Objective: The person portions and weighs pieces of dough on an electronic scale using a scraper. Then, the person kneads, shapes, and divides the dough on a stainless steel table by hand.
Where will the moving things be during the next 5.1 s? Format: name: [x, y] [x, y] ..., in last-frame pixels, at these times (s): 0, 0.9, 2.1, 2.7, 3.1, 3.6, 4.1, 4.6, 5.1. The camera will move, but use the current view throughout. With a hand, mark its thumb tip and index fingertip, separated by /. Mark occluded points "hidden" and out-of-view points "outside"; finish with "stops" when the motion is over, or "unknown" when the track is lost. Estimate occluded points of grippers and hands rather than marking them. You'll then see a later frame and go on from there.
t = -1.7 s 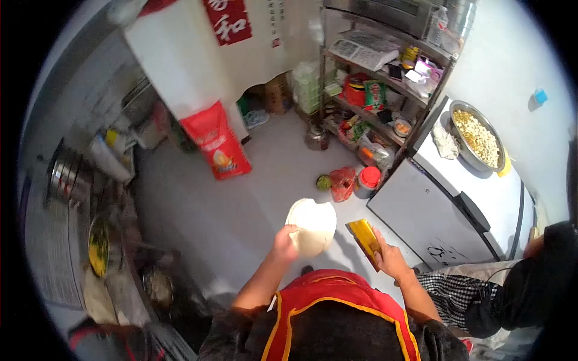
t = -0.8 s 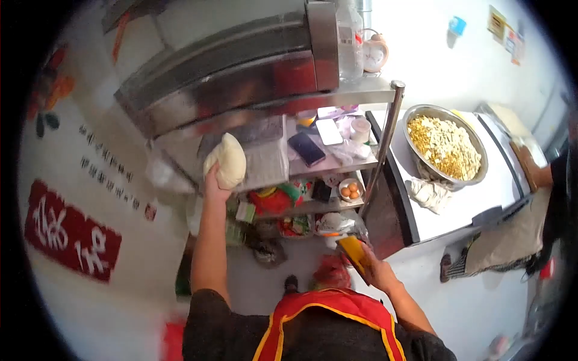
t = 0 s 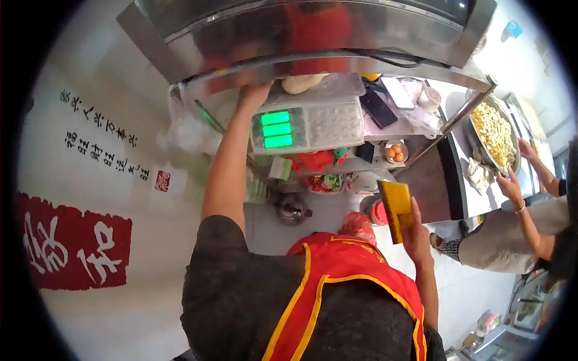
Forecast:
yellow dough scraper: [396, 210] [369, 133] [251, 93] [284, 99] [274, 97] [293, 103] [327, 114] [319, 100] [310, 100]
round lump of dough: [303, 82] [304, 81] [268, 90] [265, 93] [268, 92] [268, 92] [268, 92] [293, 88] [300, 83]
ragged strip of dough: hidden hidden hidden [272, 114] [259, 122] [237, 186] [254, 167] [281, 108] [304, 117]
left hand: [272, 77]/[265, 71] [306, 86]/[288, 59] [273, 114]/[263, 104] [268, 126]/[263, 123] [244, 130]/[247, 122] [216, 184]/[222, 167] [242, 143]/[244, 140] [290, 87]/[280, 81] [300, 99]/[294, 98]
right hand: [405, 227]/[415, 199] [392, 163]/[390, 126] [280, 103]/[248, 84] [325, 116]/[288, 90] [311, 103]/[269, 86] [332, 114]/[302, 88] [359, 123]/[338, 94] [354, 116]/[329, 87] [352, 120]/[321, 94]

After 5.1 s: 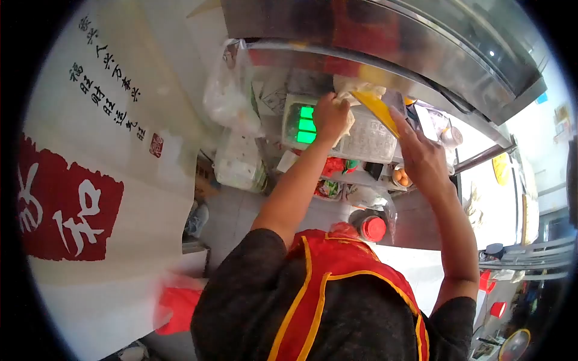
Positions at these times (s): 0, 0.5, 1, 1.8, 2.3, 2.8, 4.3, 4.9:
yellow dough scraper: [377, 111] [325, 94] [402, 157] [396, 131] [361, 96] [331, 83] [367, 97] [399, 160]
ragged strip of dough: [344, 122] [340, 135] [273, 174] [349, 132] [345, 129] [339, 115] [340, 111] [275, 161]
left hand: [347, 103]/[338, 99] [340, 111]/[340, 113] [260, 141]/[279, 143] [348, 103]/[348, 104] [346, 101]/[346, 105] [345, 94]/[333, 91] [343, 100]/[330, 91] [261, 132]/[271, 132]
right hand: [408, 144]/[394, 111] [367, 118]/[334, 90] [421, 172]/[421, 139] [415, 153]/[416, 118] [401, 119]/[375, 92] [353, 99]/[340, 78] [393, 120]/[380, 90] [418, 173]/[416, 145]

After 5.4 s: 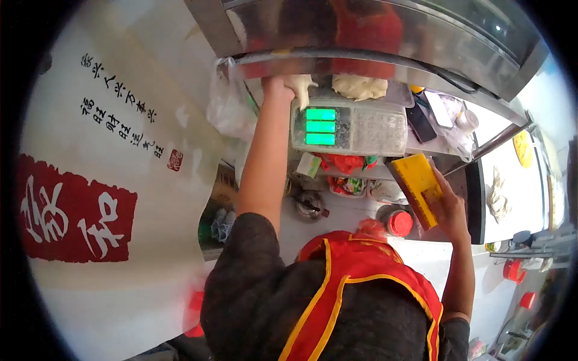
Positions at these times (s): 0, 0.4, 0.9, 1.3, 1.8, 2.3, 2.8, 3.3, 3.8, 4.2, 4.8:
yellow dough scraper: [417, 188] [421, 197] [420, 199] [433, 214] [453, 298] outside outside hidden hidden hidden hidden
round lump of dough: [359, 87] [359, 87] [359, 87] [379, 87] [397, 131] [462, 326] [478, 356] outside hidden hidden hidden
left hand: [275, 52]/[282, 48] [324, 73]/[317, 57] [330, 81]/[322, 70] [385, 92]/[380, 81] [415, 136]/[412, 120] [476, 322]/[473, 326] [488, 355]/outside outside unknown
right hand: [433, 197]/[435, 169] [435, 209]/[439, 183] [436, 211]/[439, 185] [441, 229]/[452, 204] [449, 306]/[468, 292] outside outside unknown

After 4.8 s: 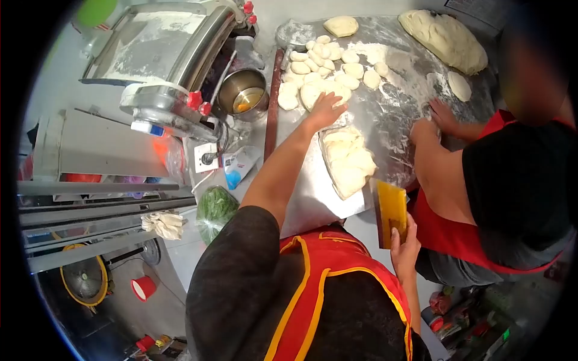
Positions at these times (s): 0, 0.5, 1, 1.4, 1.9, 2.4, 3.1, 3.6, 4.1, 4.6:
yellow dough scraper: [391, 213] [378, 173] [373, 187] [333, 158] [325, 154] [324, 156] [353, 208] [403, 315] [425, 339] [468, 331]
oblong block of dough: [350, 171] [348, 172] [317, 161] [313, 161] [309, 159] [308, 160] [276, 184] [375, 275] [446, 311] [490, 303]
squarish chunk of dough: [343, 143] [343, 141] [344, 155] [347, 153] [347, 153] [347, 153] [347, 153] [347, 153] [347, 153] hidden
left hand: [345, 106]/[339, 97] [351, 170]/[337, 152] [316, 157]/[297, 147] [326, 162]/[297, 156] [317, 165]/[292, 156] [313, 165]/[294, 158] [258, 180]/[274, 174] [381, 262]/[394, 269] [459, 303]/[457, 309] [500, 296]/[495, 302]
right hand: [398, 228]/[408, 212] [382, 193]/[390, 175] [384, 207]/[393, 182] [347, 179]/[345, 148] [336, 173]/[337, 142] [333, 174]/[339, 137] [363, 237]/[374, 206] [391, 328]/[415, 317] [414, 346]/[431, 343] [462, 336]/[471, 336]

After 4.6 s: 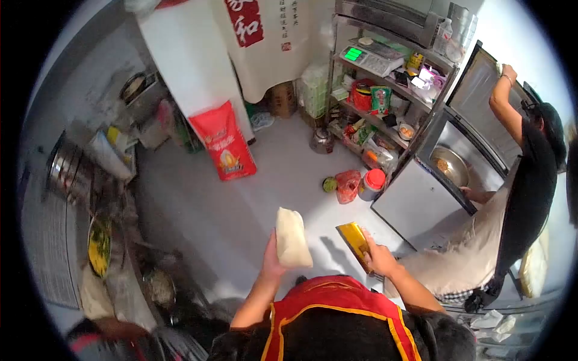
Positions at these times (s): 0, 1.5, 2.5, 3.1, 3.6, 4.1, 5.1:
yellow dough scraper: [356, 245] [369, 102] [371, 97] [375, 86] [377, 83] [376, 57] [359, 33]
oblong block of dough: [292, 238] [380, 54] [379, 51] [379, 51] [382, 58] [371, 41] [369, 39]
left hand: [272, 230]/[289, 223] [385, 43]/[386, 43] [371, 41]/[372, 36] [373, 42]/[378, 44] [386, 54]/[388, 53] [372, 43]/[378, 42] [365, 45]/[365, 44]
right hand: [368, 255]/[366, 228] [366, 106]/[381, 101] [368, 102]/[382, 95] [374, 91]/[386, 82] [374, 88]/[386, 81] [376, 64]/[385, 53] [363, 38]/[362, 33]

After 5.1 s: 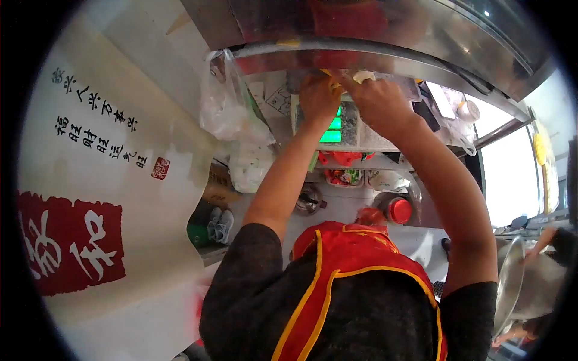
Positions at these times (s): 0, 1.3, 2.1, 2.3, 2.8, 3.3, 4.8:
yellow dough scraper: [333, 78] [389, 116] [402, 109] [397, 108] [339, 84] [418, 167] [460, 287]
small scrap of dough: hidden [314, 165] [326, 134] [329, 126] [336, 108] [289, 152] hidden
left hand: [338, 86]/[334, 79] [298, 164]/[304, 154] [355, 85]/[346, 71] [349, 90]/[344, 75] [340, 101]/[334, 96] [279, 135]/[286, 137] [475, 235]/[480, 205]
right hand: [357, 94]/[340, 73] [418, 142]/[405, 100] [424, 134]/[421, 95] [420, 133]/[418, 96] [373, 108]/[347, 75] [435, 182]/[439, 151] [448, 300]/[471, 286]

